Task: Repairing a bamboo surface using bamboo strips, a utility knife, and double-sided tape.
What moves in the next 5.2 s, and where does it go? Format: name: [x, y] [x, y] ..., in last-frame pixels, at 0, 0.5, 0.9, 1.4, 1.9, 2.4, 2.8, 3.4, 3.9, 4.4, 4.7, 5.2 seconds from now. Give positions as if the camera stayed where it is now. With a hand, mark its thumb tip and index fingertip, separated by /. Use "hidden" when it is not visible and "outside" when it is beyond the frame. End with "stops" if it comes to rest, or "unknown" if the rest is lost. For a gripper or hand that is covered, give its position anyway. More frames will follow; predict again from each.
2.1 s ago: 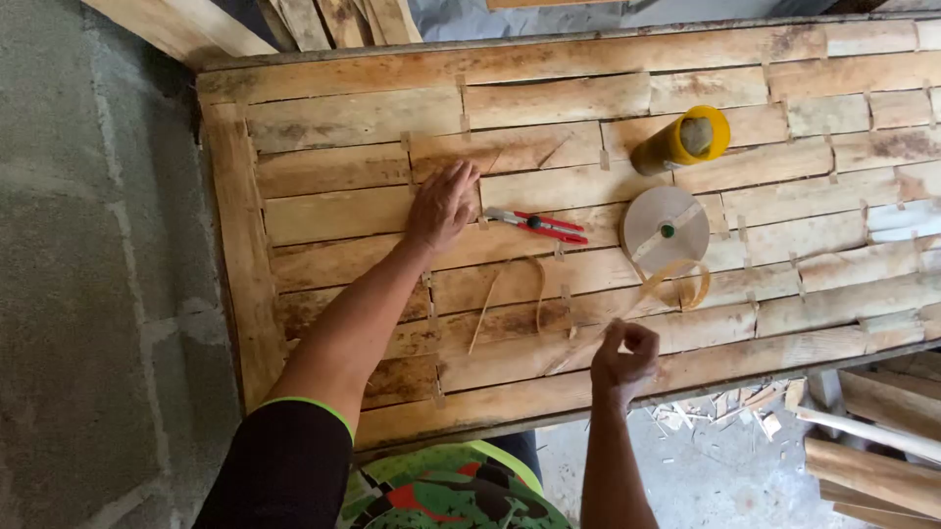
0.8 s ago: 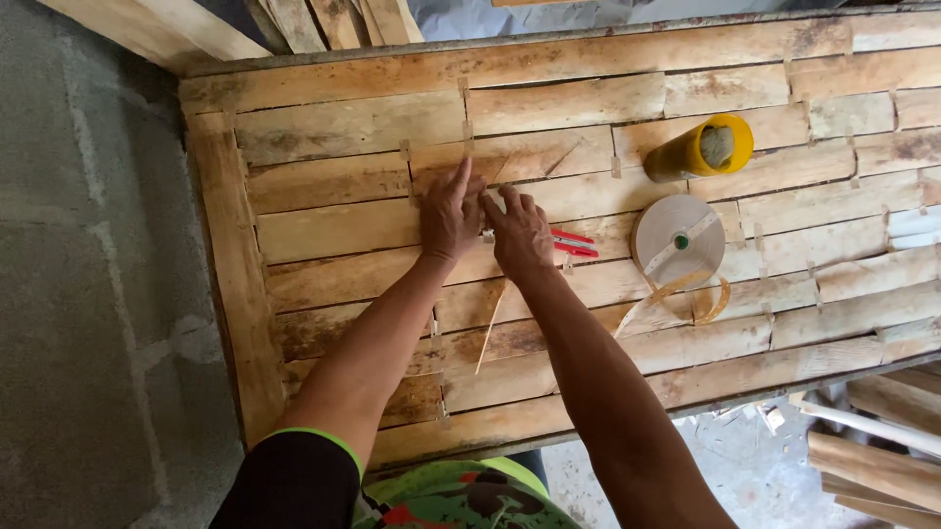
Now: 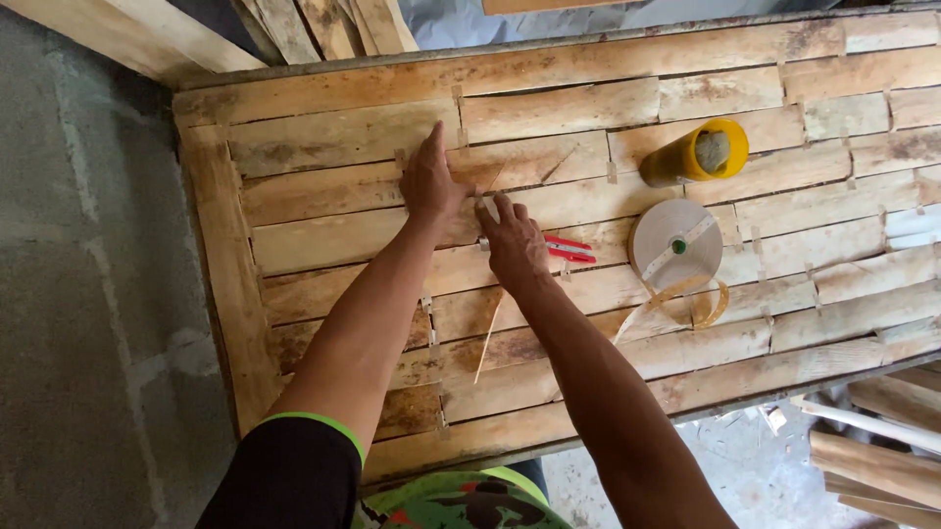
red utility knife: [563, 248] [563, 248] [563, 248] [563, 248] [563, 248] [563, 248] [563, 248] [563, 248] [563, 248] [563, 248] [563, 248] [578, 328]
left hand: [474, 187]/[436, 120] [472, 188]/[433, 119] [472, 191]/[435, 121] [470, 187]/[433, 113] [467, 170]/[431, 113] [473, 181]/[437, 112] [472, 180]/[434, 116] [405, 181]/[396, 162] [409, 419]/[416, 409] [478, 391]/[467, 374] [467, 431]/[454, 413] [427, 450]/[416, 436]
right hand: [501, 241]/[478, 204] [504, 245]/[477, 207] [510, 238]/[486, 211] [501, 238]/[473, 200] [503, 239]/[473, 205] [503, 241]/[473, 208] [503, 235]/[478, 201] [527, 257]/[536, 253] [530, 476]/[522, 465] [564, 367]/[567, 344] [570, 304]/[559, 282] [571, 277]/[581, 263]

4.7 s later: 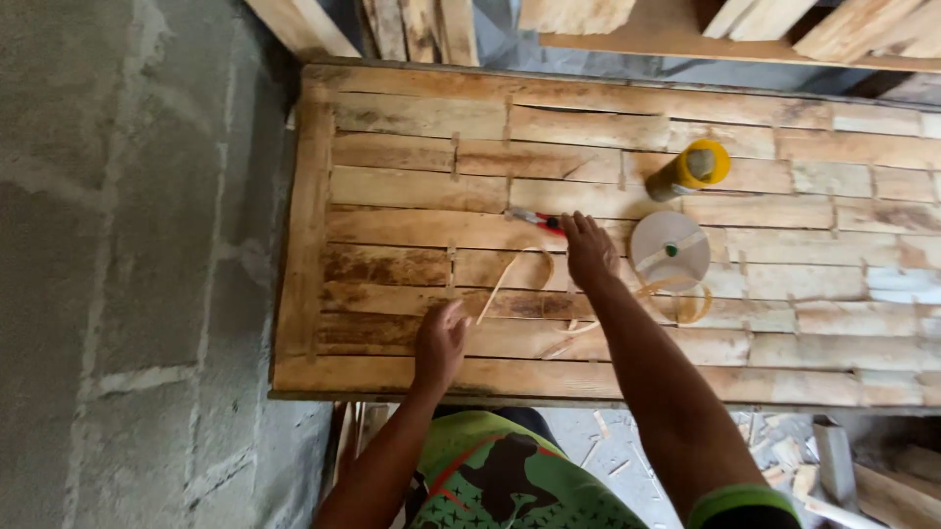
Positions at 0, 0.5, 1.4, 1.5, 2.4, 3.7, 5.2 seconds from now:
red utility knife: [545, 222] [566, 208] [611, 338] [613, 334] [612, 323] [729, 308] hidden
tan strip of tape: [525, 251] [525, 251] [544, 246] [547, 247] [574, 301] [639, 296] [661, 204]
left hand: [467, 319]/[459, 301] [430, 330]/[422, 322] [511, 248]/[510, 248] [513, 261]/[514, 257] [576, 310]/[607, 284] [625, 303]/[625, 299] [651, 178]/[646, 176]
right hand: [572, 241]/[564, 218] [576, 220]/[585, 210] [604, 369]/[610, 355] [610, 359]/[610, 341] [639, 344]/[633, 320] [721, 321]/[743, 320] [700, 230]/[701, 224]

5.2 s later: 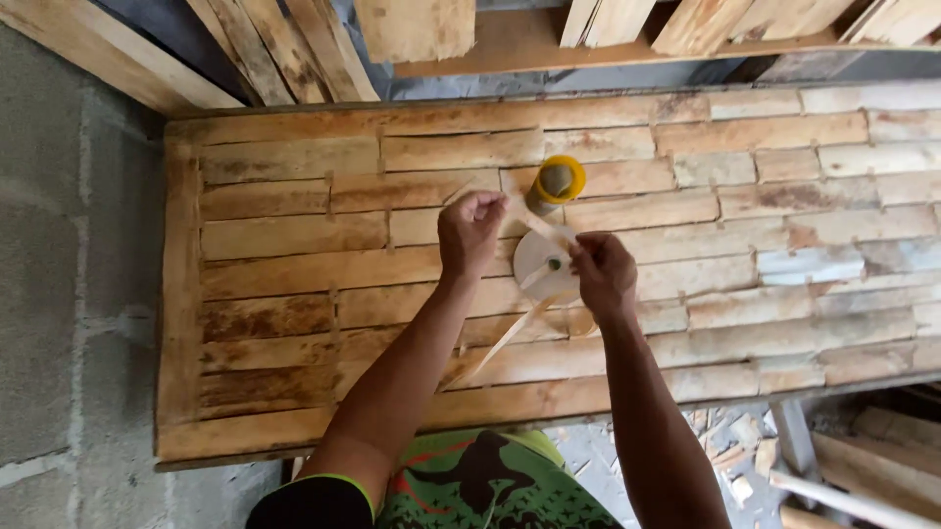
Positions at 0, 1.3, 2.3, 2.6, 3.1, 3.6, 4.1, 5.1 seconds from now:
yellow cup with sponge: [556, 184] [556, 184] [556, 184] [556, 184] [556, 184] [556, 184] [556, 184] [532, 173]
tan strip of tape: [538, 223] [571, 191] [528, 170] [550, 185] [566, 127] [536, 173] [528, 173] [415, 192]
left hand: [505, 203]/[503, 200] [541, 174]/[490, 179] [541, 171]/[494, 178] [532, 167]/[491, 181] [488, 169]/[482, 177] [501, 165]/[495, 162] [507, 163]/[502, 169] [389, 190]/[371, 197]
right hand: [574, 246]/[576, 239] [601, 194]/[618, 182] [555, 178]/[570, 169] [575, 183]/[590, 169] [593, 141]/[610, 121] [564, 166]/[578, 149] [533, 203]/[545, 155] [520, 202]/[549, 148]

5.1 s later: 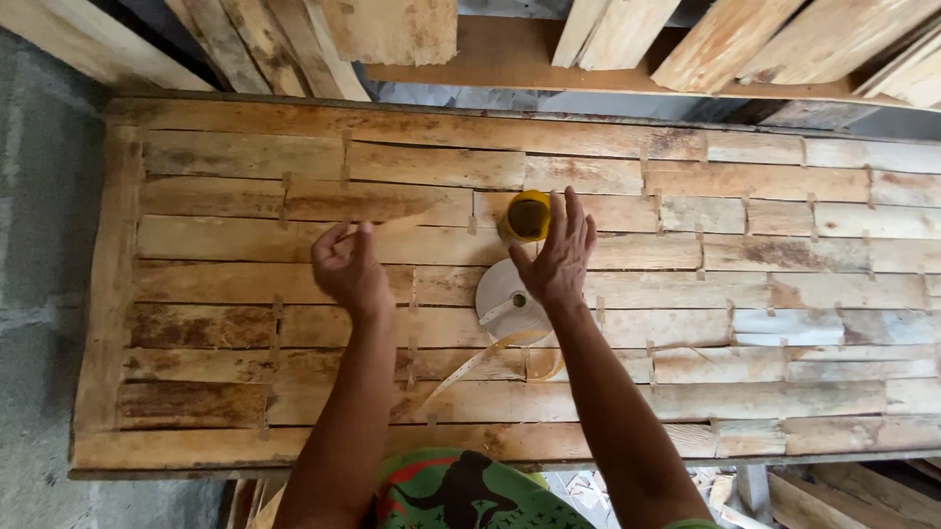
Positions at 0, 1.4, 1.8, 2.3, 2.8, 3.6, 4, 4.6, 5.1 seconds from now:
yellow cup with sponge: [529, 217] [481, 141] [479, 139] stops
tan strip of tape: [397, 225] [361, 345] [379, 341] [394, 331] [482, 267] [514, 267] [538, 272] [540, 233] [529, 222]
left hand: [366, 222]/[346, 226] [337, 344]/[319, 345] [355, 340]/[338, 337] [374, 325]/[359, 319] [456, 257]/[442, 248] [480, 268]/[462, 257] [531, 279]/[484, 231] [538, 229]/[537, 232] [527, 206]/[528, 213]
right hand: [513, 245]/[552, 194] [464, 150]/[498, 95] [464, 165]/[497, 97] [488, 168]/[532, 115] [522, 263]/[503, 258] [552, 259]/[562, 246] [561, 258]/[564, 240] [558, 205]/[555, 191] [537, 185]/[532, 188]

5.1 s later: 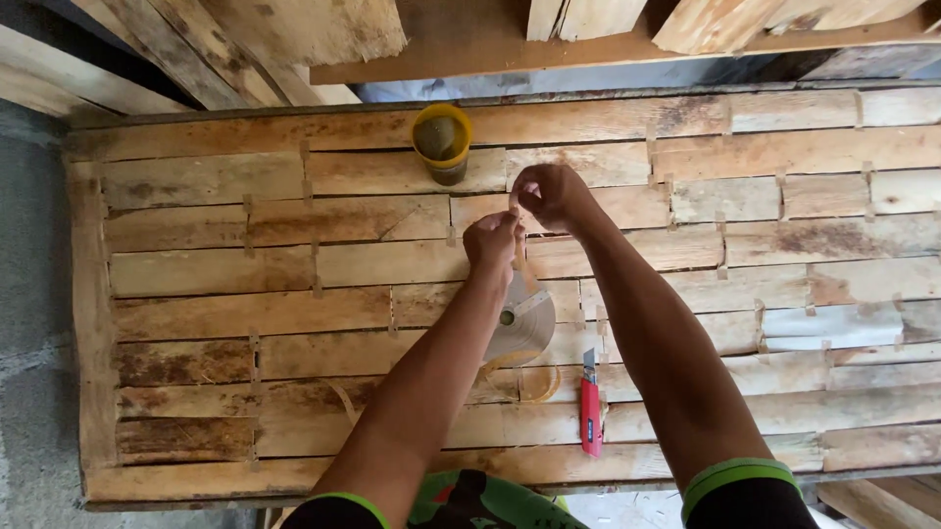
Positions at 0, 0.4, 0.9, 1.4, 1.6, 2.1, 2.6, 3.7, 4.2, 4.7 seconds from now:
red utility knife: [590, 404] [590, 404] [590, 404] [590, 404] [590, 404] [590, 404] [590, 404] [628, 341] [542, 206] [534, 203]
tan strip of tape: [518, 232] [515, 231] [518, 239] [503, 209] [506, 210] [505, 224] [503, 227] [504, 230] [502, 225] [504, 240]
left hand: [517, 210]/[520, 217] [503, 198]/[504, 210] [503, 194]/[512, 217] [500, 189]/[508, 220] [500, 188]/[508, 227] [499, 187]/[505, 220] [488, 200]/[493, 208] [497, 209]/[497, 221] stops
right hand: [520, 194]/[516, 196] [507, 180]/[505, 180] [507, 180]/[504, 182] [499, 182]/[513, 177] [492, 184]/[518, 178] [499, 188]/[515, 176] [519, 199]/[527, 178] [650, 328]/[630, 316] [547, 221]/[546, 199] [535, 216]/[533, 202]

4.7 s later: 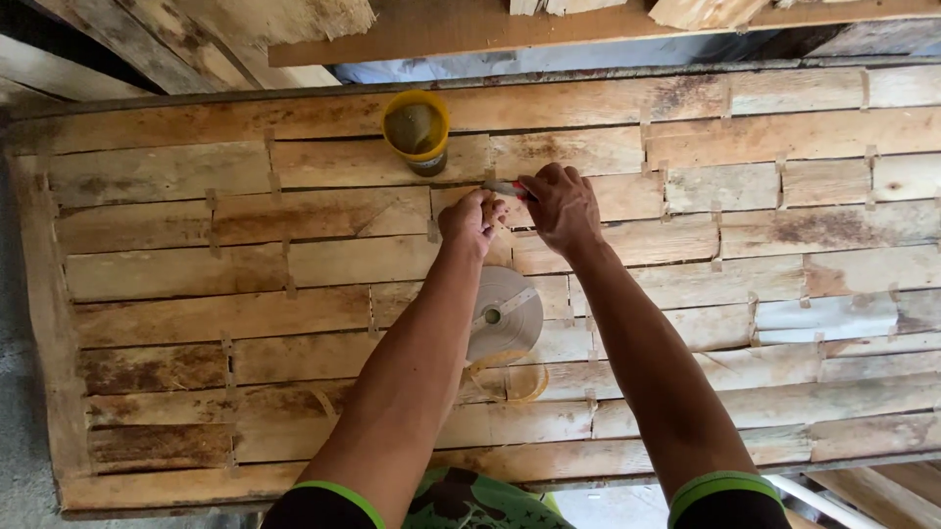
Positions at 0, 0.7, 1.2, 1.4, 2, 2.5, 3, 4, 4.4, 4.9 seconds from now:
red utility knife: [519, 191] [546, 191] [621, 224] stops
tan strip of tape: [493, 220] [492, 212] [493, 208] [499, 185] [489, 158] [485, 155] [485, 156] [484, 152] [485, 159] [491, 182]
left hand: [489, 191]/[491, 199] [482, 191]/[486, 196] [489, 182]/[489, 183] [497, 171]/[497, 174] [495, 158]/[498, 170] [481, 161]/[491, 176] [480, 163]/[492, 177] [481, 162]/[494, 181] [481, 153]/[492, 178] [481, 160]/[486, 173]
right hand: [525, 198]/[522, 182] [545, 202]/[544, 188] [571, 189]/[576, 178] [507, 168]/[501, 155] [491, 139]/[488, 138] [488, 136]/[483, 129] [485, 137]/[483, 137] [478, 135]/[491, 113] [482, 153]/[491, 114] [490, 140]/[498, 129]

